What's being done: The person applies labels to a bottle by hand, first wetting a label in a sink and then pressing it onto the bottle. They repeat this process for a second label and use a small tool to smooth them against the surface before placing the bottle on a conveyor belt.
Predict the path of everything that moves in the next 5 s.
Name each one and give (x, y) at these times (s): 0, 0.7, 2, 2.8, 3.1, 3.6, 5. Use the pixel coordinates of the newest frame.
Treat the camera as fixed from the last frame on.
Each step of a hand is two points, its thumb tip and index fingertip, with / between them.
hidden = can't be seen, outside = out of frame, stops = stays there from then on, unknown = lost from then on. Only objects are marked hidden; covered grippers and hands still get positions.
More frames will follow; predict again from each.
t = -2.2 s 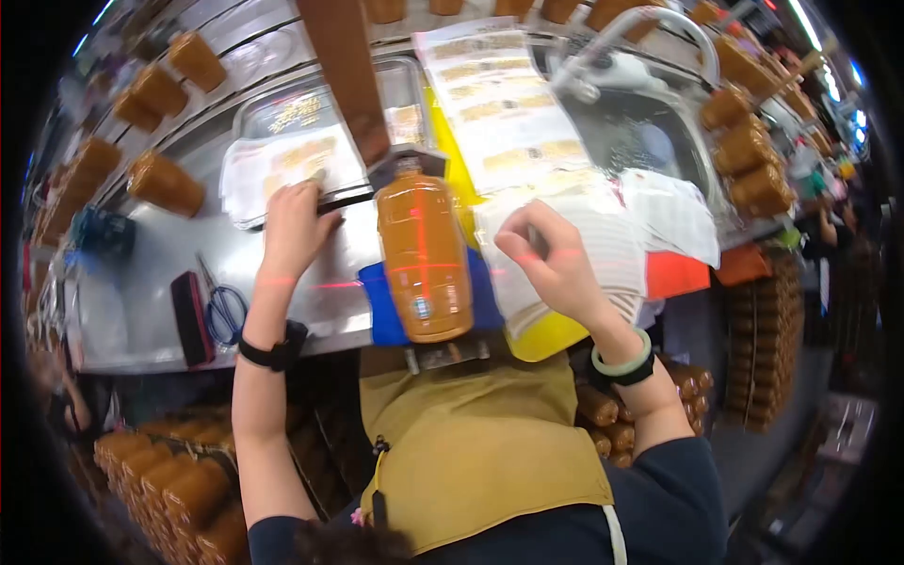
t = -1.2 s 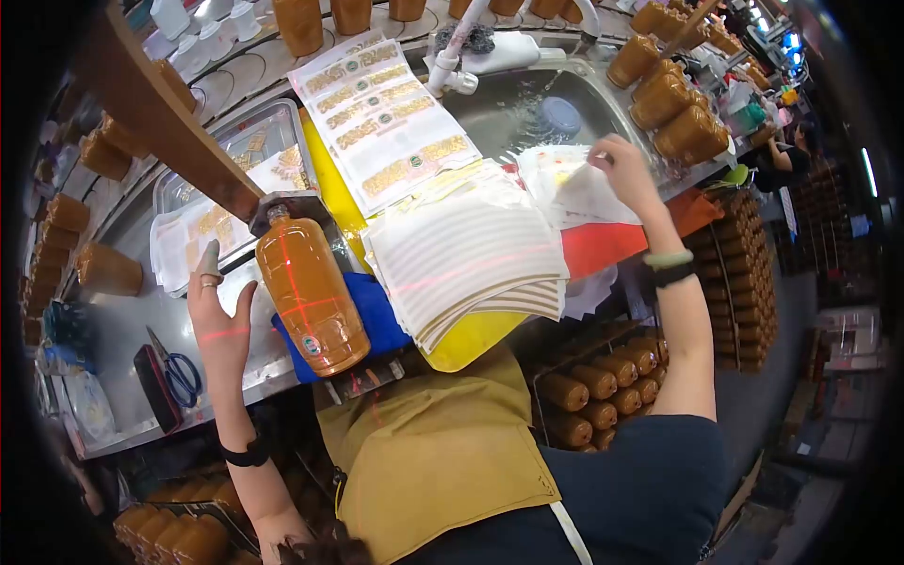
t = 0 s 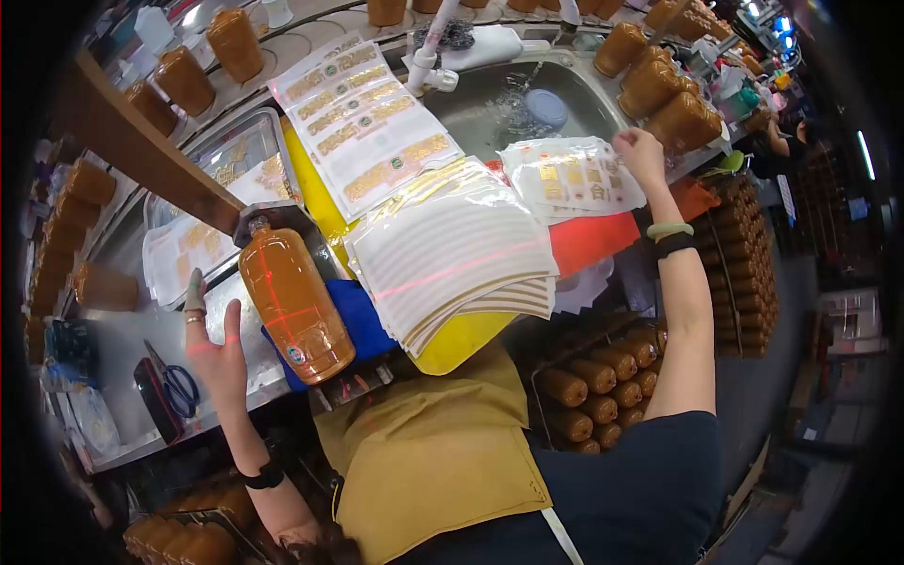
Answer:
gold character label with red logo: (616, 150) (447, 136) (274, 297) (272, 294) (277, 290) stops
small dark squeegee card: hidden (463, 110) (297, 238) (296, 239) (318, 252) (322, 261) (324, 259)
left hand: (227, 304)/(198, 275) (287, 312)/(258, 271) (282, 317)/(243, 270) (283, 317)/(245, 270) (257, 291)/(243, 257) stops
right hand: (614, 140)/(616, 136) (442, 115)/(440, 112) (264, 258)/(269, 251) (262, 256)/(267, 250) (282, 264)/(283, 226) (281, 281)/(288, 228) (283, 285)/(290, 229)

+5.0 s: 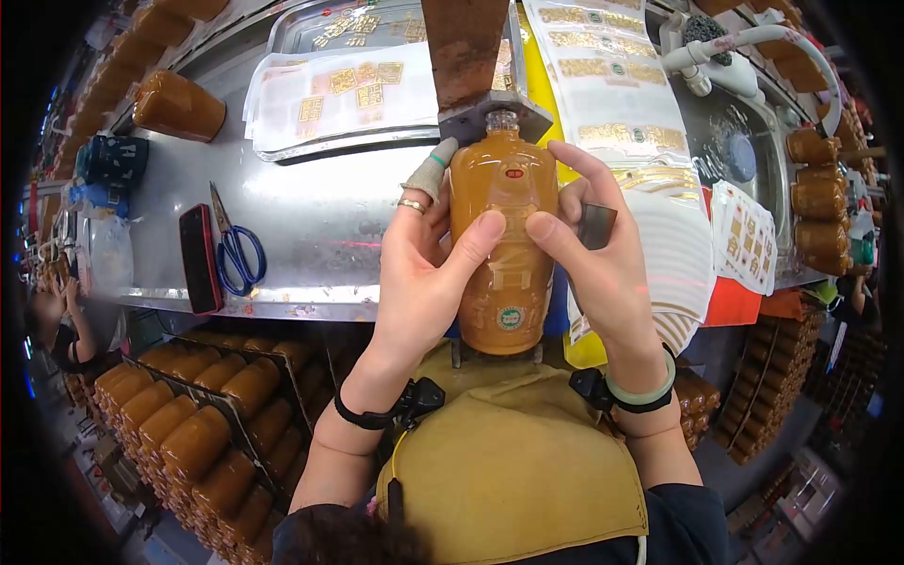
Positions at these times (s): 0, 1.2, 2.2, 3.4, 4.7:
small dark squeegee card: (596, 226) (545, 111) (496, 349) (616, 171) (577, 153)
left hand: (500, 217)/(455, 147) (487, 226)/(454, 154) (433, 227)/(437, 171) (477, 234)/(457, 166) (469, 147)/(494, 135)
right hand: (523, 226)/(548, 155) (582, 111)/(536, 77) (535, 359)/(515, 357) (627, 171)/(626, 131) (506, 153)/(527, 147)

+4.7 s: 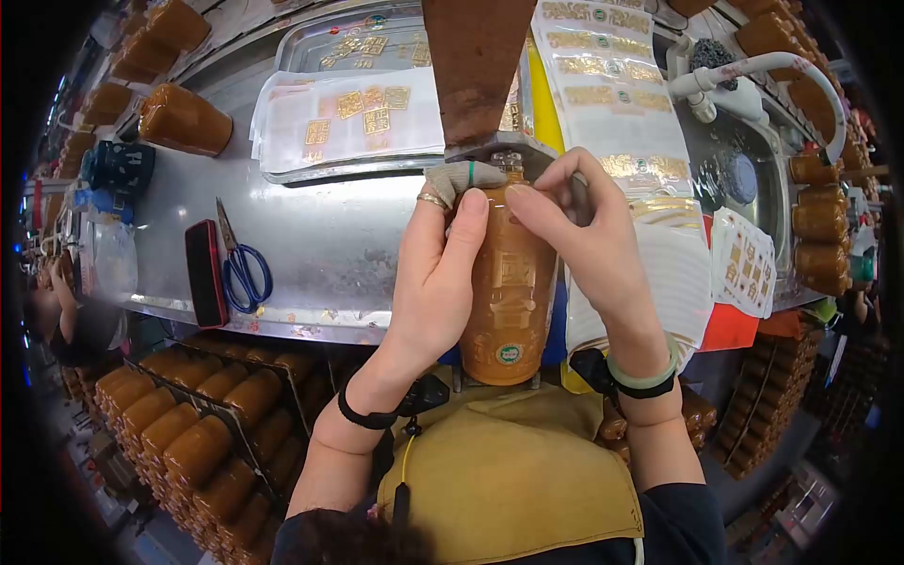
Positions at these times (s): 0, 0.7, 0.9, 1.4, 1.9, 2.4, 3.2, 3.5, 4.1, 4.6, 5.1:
small dark squeegee card: (581, 198) (588, 216) (589, 217) (587, 217) (589, 216) (587, 215) hidden hidden (664, 219) (600, 193) (507, 215)
left hand: (475, 193)/(500, 179) (509, 202)/(503, 179) (507, 200)/(505, 179) (509, 203)/(504, 179) (512, 198)/(508, 181) (519, 193)/(509, 177) (362, 226)/(417, 190) (370, 266)/(409, 214) (545, 333)/(534, 258) (522, 316)/(494, 229) (513, 361)/(436, 284)
right hand: (511, 197)/(532, 189) (527, 217)/(540, 189) (528, 216)/(542, 191) (530, 214)/(541, 190) (550, 198)/(540, 185) (556, 200)/(540, 191) (485, 314)/(464, 294) (508, 377)/(472, 396) (691, 216)/(710, 171) (614, 195)/(628, 154) (533, 253)/(537, 240)

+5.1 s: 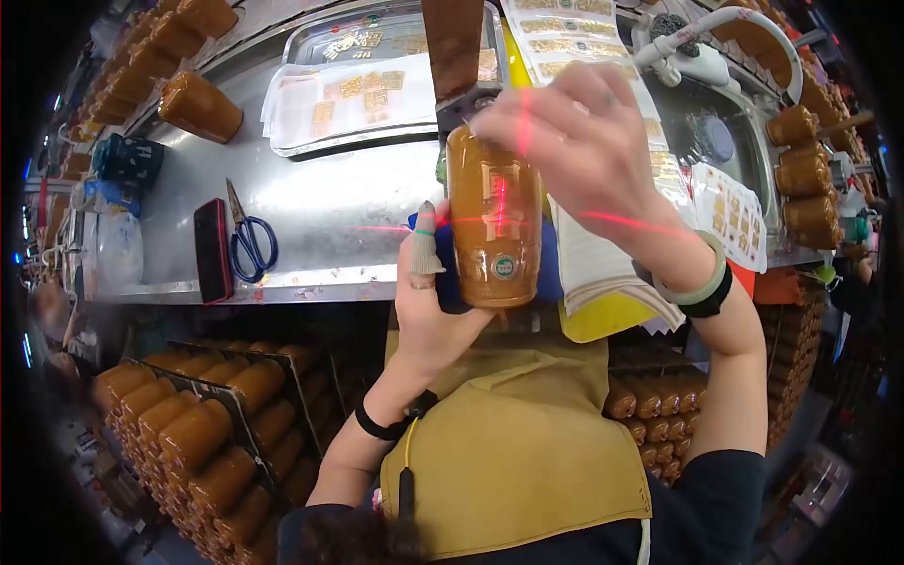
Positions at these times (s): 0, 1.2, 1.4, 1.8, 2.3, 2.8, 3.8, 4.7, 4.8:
gold character label with red logo: (501, 195) (501, 195) (504, 194) (481, 191) (474, 188) (463, 193) hidden hidden hidden
small dark squeegee card: (483, 113) (587, 125) (539, 149) (564, 112) (474, 321) (542, 173) (544, 233) (499, 303) (494, 325)
left hand: (509, 291)/(431, 205) (542, 290)/(486, 194) (526, 298)/(474, 198) (517, 297)/(497, 211) (504, 288)/(446, 207) (510, 282)/(434, 205) (493, 281)/(455, 218) (496, 285)/(445, 222) (498, 288)/(454, 226)
right hand: (509, 147)/(509, 127) (603, 117)/(611, 84) (562, 155)/(548, 135) (572, 120)/(575, 91) (523, 325)/(497, 322) (573, 194)/(563, 177) (567, 256)/(553, 247) (530, 332)/(506, 323) (523, 320)/(506, 307)

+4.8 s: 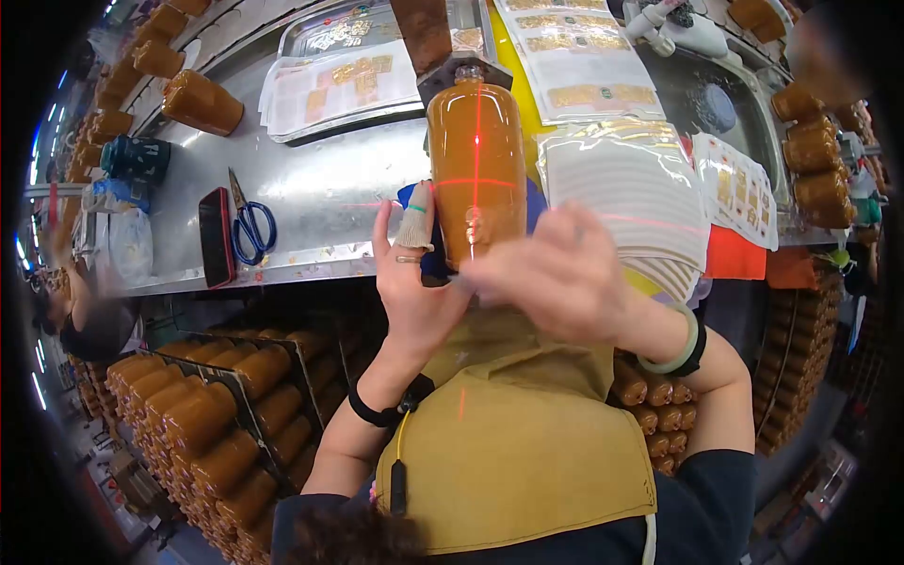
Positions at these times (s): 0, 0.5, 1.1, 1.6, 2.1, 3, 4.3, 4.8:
square gold character label: hidden hidden (370, 89) (372, 108) (478, 148) (472, 151) (473, 144) (471, 144)
small dark squeegee card: (469, 287) (531, 94) (601, 218) (537, 263) (590, 232) (538, 133) stops
left hand: (483, 256)/(432, 191) (492, 265)/(422, 194) (374, 121)/(372, 99) (361, 113)/(355, 68) (451, 176)/(465, 153) (481, 195)/(452, 149) (478, 198)/(440, 133) (477, 198)/(444, 141)
right hand: (501, 283)/(478, 265) (563, 109)/(545, 91) (526, 211)/(589, 201) (484, 266)/(471, 237) (538, 216)/(547, 191) (469, 135)/(498, 93) stops

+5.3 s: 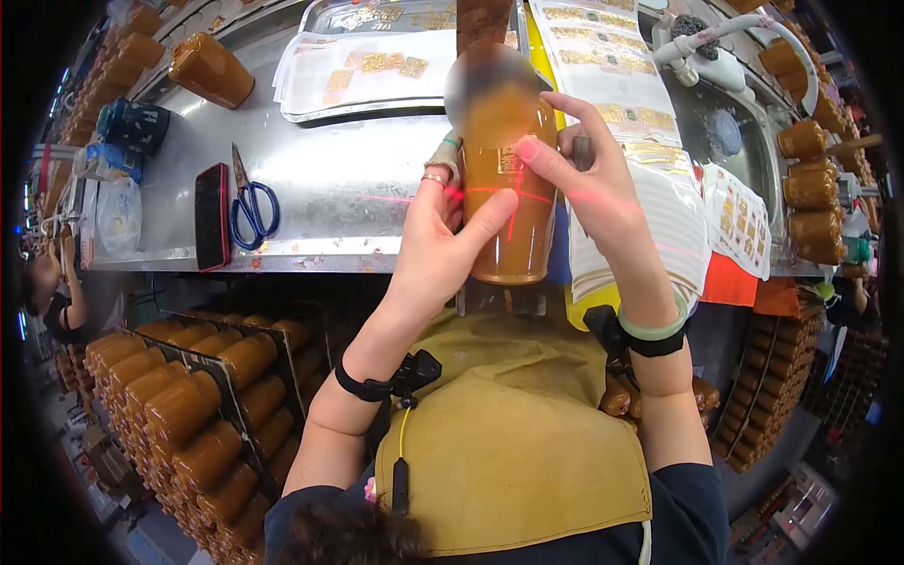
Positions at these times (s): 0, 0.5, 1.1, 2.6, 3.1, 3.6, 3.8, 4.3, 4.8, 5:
small dark squeegee card: (582, 151) (583, 151) (583, 178) (617, 201) (582, 196) (580, 196) (600, 164) (557, 221) (506, 284) (568, 62)
left hand: (504, 193)/(483, 142) (514, 191)/(478, 132) (502, 182)/(477, 142) (411, 141)/(431, 123) (498, 165)/(470, 111) (503, 160)/(471, 108) (496, 145)/(466, 97) (394, 100)/(451, 98) (365, 214)/(436, 140) (514, 266)/(466, 173)
right hand: (519, 146)/(541, 103) (521, 145)/(540, 105) (573, 144)/(568, 120) (636, 188)/(633, 168) (535, 190)/(552, 193) (535, 194)/(552, 188) (601, 155)/(610, 118) (503, 272)/(473, 260) (547, 277)/(524, 278) (582, 81)/(575, 58)

